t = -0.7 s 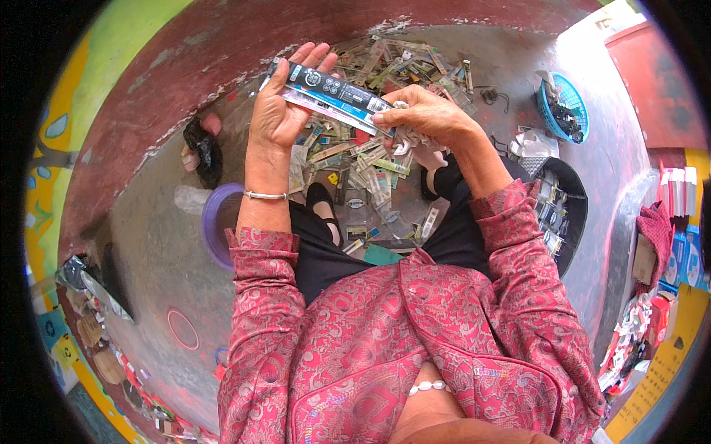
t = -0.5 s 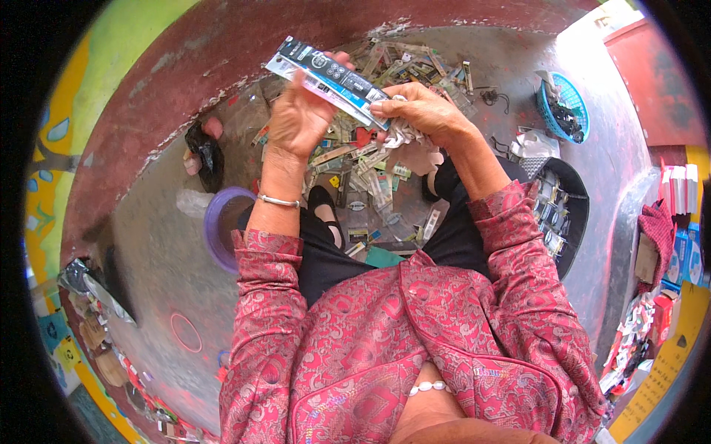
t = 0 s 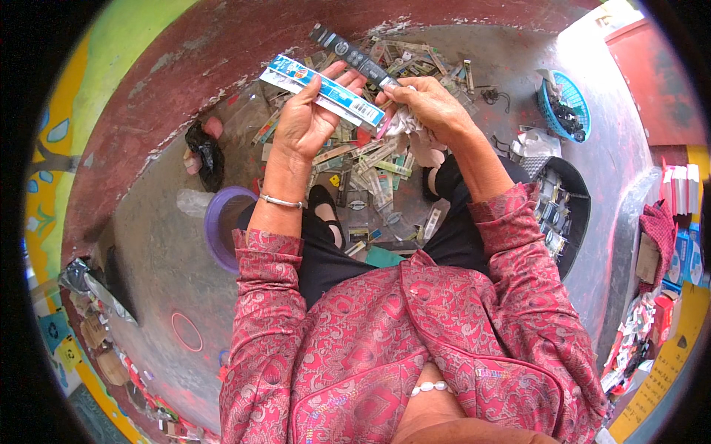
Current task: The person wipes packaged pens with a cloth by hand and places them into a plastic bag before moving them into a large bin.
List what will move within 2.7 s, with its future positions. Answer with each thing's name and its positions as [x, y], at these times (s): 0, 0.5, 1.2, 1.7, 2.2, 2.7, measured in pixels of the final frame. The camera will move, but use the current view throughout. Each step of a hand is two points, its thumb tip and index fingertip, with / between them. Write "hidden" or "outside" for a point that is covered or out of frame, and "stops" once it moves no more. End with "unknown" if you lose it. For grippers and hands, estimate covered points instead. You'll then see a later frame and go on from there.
bunch of packaged pens: [327, 93] [330, 95] [315, 97] [323, 91] [345, 77] [341, 80]
crumpled whitish cloth: [413, 135] [410, 157] [377, 105] [384, 172] [405, 154] [425, 138]
left hand: [318, 73]/[343, 66] [323, 72]/[345, 58] [300, 71]/[320, 60] [316, 70]/[343, 60] [374, 93]/[359, 69] [364, 95]/[362, 67]
right hand: [386, 90]/[380, 104] [366, 121]/[372, 142] [376, 122]/[376, 121] [344, 140]/[346, 150] [371, 134]/[381, 130] [389, 85]/[402, 88]

